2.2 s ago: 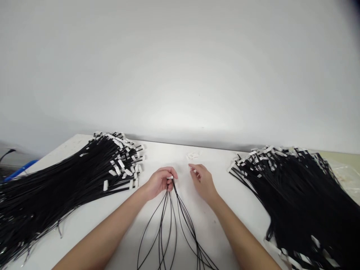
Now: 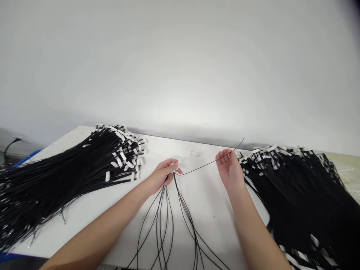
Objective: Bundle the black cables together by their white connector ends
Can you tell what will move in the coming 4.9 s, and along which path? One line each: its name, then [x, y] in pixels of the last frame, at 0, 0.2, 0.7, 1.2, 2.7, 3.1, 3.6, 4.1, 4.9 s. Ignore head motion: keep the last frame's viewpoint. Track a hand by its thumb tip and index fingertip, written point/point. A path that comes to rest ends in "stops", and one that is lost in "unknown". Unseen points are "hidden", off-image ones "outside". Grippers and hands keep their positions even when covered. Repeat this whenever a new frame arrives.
small white connector housing: [178, 164] [178, 166] [177, 166] [178, 166] [182, 172] [181, 172] [176, 163] stops
left hand: [178, 164]/[179, 166] [178, 164]/[178, 166] [177, 163]/[177, 166] [177, 163]/[177, 166] [183, 172]/[183, 174] [183, 173]/[182, 174] [176, 161]/[176, 166] [177, 163]/[178, 166] [179, 163]/[179, 167]
right hand: [231, 150]/[227, 150] [216, 156]/[212, 153] [200, 168]/[196, 169] [200, 169]/[197, 171] [192, 175]/[188, 174] [191, 175]/[187, 174] [182, 184]/[181, 184] [180, 183]/[178, 185] [183, 182]/[181, 185]

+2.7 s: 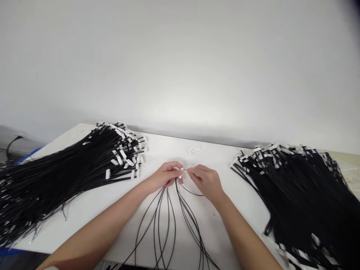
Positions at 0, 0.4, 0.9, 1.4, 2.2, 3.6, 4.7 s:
small white connector housing: [182, 170] [181, 170] [176, 161] stops
left hand: [183, 170]/[183, 172] [183, 171]/[182, 172] [176, 159]/[176, 164] [177, 161]/[178, 164] stops
right hand: [192, 173]/[188, 172] [191, 173]/[187, 172] [182, 182]/[181, 182] [180, 181]/[178, 183] [183, 180]/[181, 183] [182, 178]/[181, 182] [190, 171]/[188, 171]

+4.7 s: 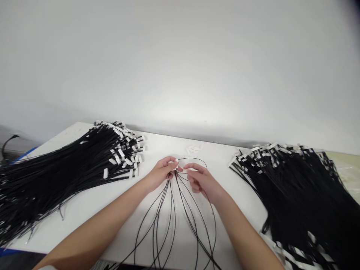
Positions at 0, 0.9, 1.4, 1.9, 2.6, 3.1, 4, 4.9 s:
small white connector housing: [177, 162] [175, 160] [178, 162] [177, 162] [181, 168] [180, 170] [173, 159] [172, 158]
left hand: [178, 162]/[177, 163] [176, 159]/[176, 161] [178, 162]/[179, 162] [178, 162]/[179, 163] [181, 168]/[182, 171] [181, 169]/[181, 173] [173, 157]/[175, 161] [172, 156]/[174, 160]
right hand: [189, 170]/[187, 171] [216, 154]/[216, 159] [191, 170]/[197, 177] [190, 172]/[193, 177] [190, 172]/[187, 171] [189, 173]/[186, 173] [181, 181]/[182, 186] [178, 185]/[180, 188]

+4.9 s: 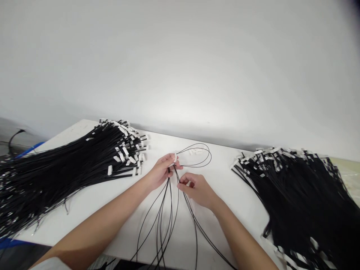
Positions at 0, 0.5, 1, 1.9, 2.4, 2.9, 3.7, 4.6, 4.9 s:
small white connector housing: [175, 157] [175, 157] [175, 157] [177, 159] [177, 158] [176, 158] [180, 163] [181, 163] [184, 167]
left hand: [176, 156]/[177, 159] [175, 155]/[177, 158] [176, 155]/[177, 159] [177, 157]/[178, 160] [177, 157]/[179, 160] [176, 156]/[179, 160] [181, 161]/[181, 165] [181, 162]/[182, 164] [184, 167]/[185, 168]
right hand: [181, 184]/[182, 187] [185, 179]/[186, 185] [208, 175]/[201, 177] [202, 165]/[202, 167] [203, 165]/[203, 167] [202, 168]/[202, 169] [205, 166]/[203, 168] [201, 171]/[199, 170] [195, 171]/[192, 173]

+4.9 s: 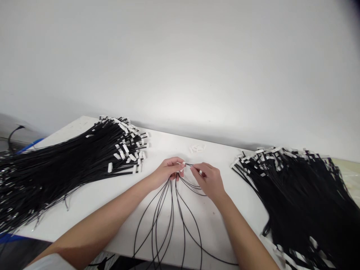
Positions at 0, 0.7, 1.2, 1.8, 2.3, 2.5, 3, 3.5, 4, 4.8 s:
small white connector housing: [184, 165] [182, 163] [180, 159] [179, 159] [181, 160] [181, 160] [180, 159] [179, 159] [179, 160] [181, 163]
left hand: [185, 165]/[185, 167] [183, 162]/[183, 165] [179, 158]/[180, 160] [180, 157]/[180, 160] [181, 158]/[181, 161] [181, 158]/[182, 161] [181, 158]/[181, 160] [180, 158]/[180, 161] [180, 158]/[180, 162] [182, 161]/[182, 164]
right hand: [195, 169]/[193, 171] [194, 169]/[193, 164] [183, 182]/[185, 187] [183, 181]/[185, 183] [185, 181]/[186, 184] [186, 180]/[186, 184] [195, 167]/[193, 169] [245, 151]/[240, 155] [245, 152]/[240, 152] [197, 167]/[198, 167]

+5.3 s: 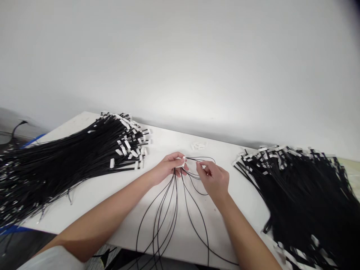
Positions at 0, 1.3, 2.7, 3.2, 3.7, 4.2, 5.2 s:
left hand: [186, 159]/[186, 161] [186, 164]/[187, 165] [181, 154]/[181, 156] [182, 155]/[181, 156] [181, 155]/[182, 157] [182, 155]/[183, 158] [185, 161]/[185, 165]
right hand: [201, 164]/[201, 166] [195, 167]/[195, 168] [195, 168]/[192, 170] [244, 148]/[238, 148] [206, 163]/[203, 162] [202, 165]/[198, 163] [197, 167]/[193, 165]

